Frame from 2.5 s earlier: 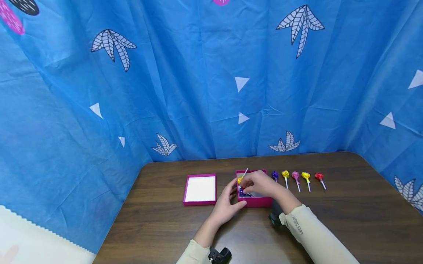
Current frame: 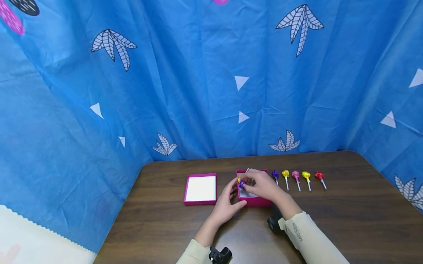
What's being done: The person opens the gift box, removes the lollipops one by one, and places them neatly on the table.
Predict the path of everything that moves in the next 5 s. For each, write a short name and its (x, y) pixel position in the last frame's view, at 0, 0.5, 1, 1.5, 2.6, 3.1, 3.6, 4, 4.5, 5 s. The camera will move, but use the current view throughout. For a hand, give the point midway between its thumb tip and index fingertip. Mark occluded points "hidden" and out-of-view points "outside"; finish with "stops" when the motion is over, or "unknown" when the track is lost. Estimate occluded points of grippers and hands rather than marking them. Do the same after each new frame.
purple lollipop: (243, 185) (243, 179) (251, 171) (270, 175) (317, 190) (323, 195) (323, 197) stops
right hand: (241, 185) (242, 180) (252, 171) (272, 175) (321, 189) (328, 194) stops

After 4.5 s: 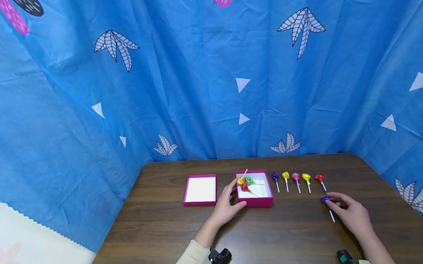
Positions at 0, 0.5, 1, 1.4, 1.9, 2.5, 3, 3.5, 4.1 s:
right hand: (330, 198) (331, 198) (337, 195) (341, 188) (318, 169) (274, 166) (253, 177) (246, 184) (243, 189)

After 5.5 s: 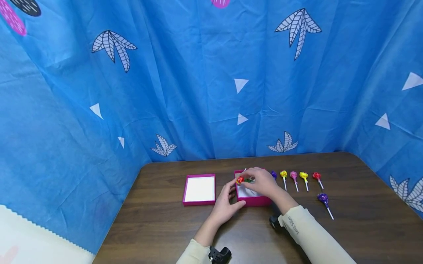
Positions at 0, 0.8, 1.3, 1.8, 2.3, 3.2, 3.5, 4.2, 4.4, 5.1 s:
red lollipop: (241, 180) (256, 167) (270, 173) (287, 183) (303, 189) (304, 197) stops
right hand: (241, 182) (256, 168) (271, 174) (289, 184) (304, 191) (305, 199) (306, 199) (307, 199) (306, 198) (303, 189)

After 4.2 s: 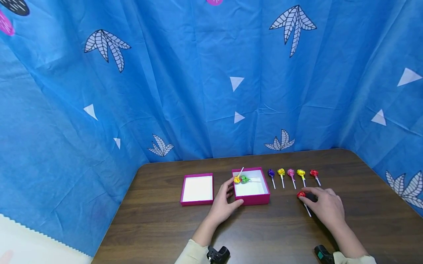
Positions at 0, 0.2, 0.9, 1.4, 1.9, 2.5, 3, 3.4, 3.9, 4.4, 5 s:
yellow lollipop: (237, 179) (237, 179) (237, 179) (237, 179) (237, 179) (237, 179) (237, 179) (238, 179) (238, 180) (239, 178) (249, 174)
right hand: (304, 196) (304, 196) (300, 186) (281, 177) (266, 174) (252, 169) (246, 168) (243, 168) (243, 169) (246, 167) (260, 164)

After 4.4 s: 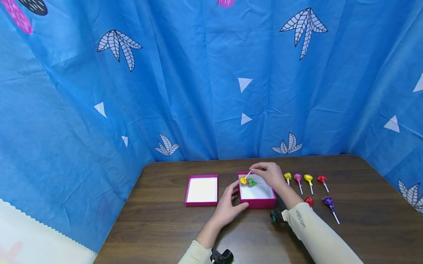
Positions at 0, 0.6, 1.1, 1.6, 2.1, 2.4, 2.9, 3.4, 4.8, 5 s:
yellow lollipop: (244, 180) (254, 176) (267, 175) (281, 181) (294, 192) (297, 197) stops
right hand: (251, 170) (266, 167) (282, 165) (299, 173) (311, 187) (314, 194) (314, 199) (311, 208) (308, 213) (309, 211)

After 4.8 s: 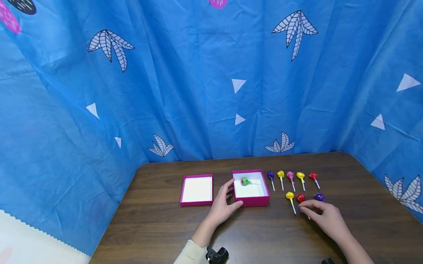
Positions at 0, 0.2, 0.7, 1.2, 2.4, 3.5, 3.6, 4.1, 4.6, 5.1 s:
right hand: (300, 210) (301, 207) (299, 194) (286, 179) (249, 177) (244, 184) (244, 185) (244, 187) (242, 185) (242, 183)

